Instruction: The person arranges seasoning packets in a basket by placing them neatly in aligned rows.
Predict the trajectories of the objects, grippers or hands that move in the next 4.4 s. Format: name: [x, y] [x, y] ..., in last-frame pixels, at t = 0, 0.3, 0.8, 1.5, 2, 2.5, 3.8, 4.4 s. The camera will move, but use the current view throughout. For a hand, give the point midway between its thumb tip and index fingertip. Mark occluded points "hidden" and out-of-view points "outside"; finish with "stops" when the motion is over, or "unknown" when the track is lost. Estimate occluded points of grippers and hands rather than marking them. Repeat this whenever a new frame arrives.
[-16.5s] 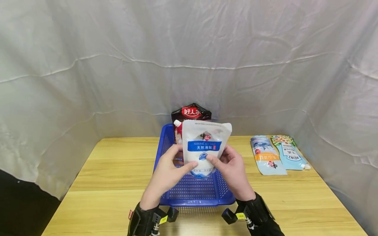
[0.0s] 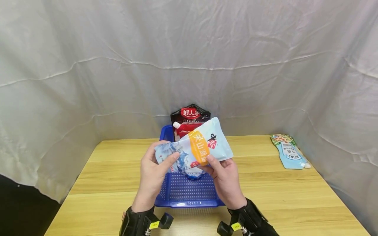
light blue salt pouch with orange band: [194, 149] [195, 149] [198, 149] [197, 156] [196, 154] [198, 148] [194, 160] [193, 166]
left hand: [174, 148] [175, 149] [180, 153] [186, 161] [186, 160] [186, 159] [188, 156] [189, 157]
right hand: [210, 150] [211, 150] [215, 148] [212, 152] [213, 151] [210, 150] [205, 157] [204, 160]

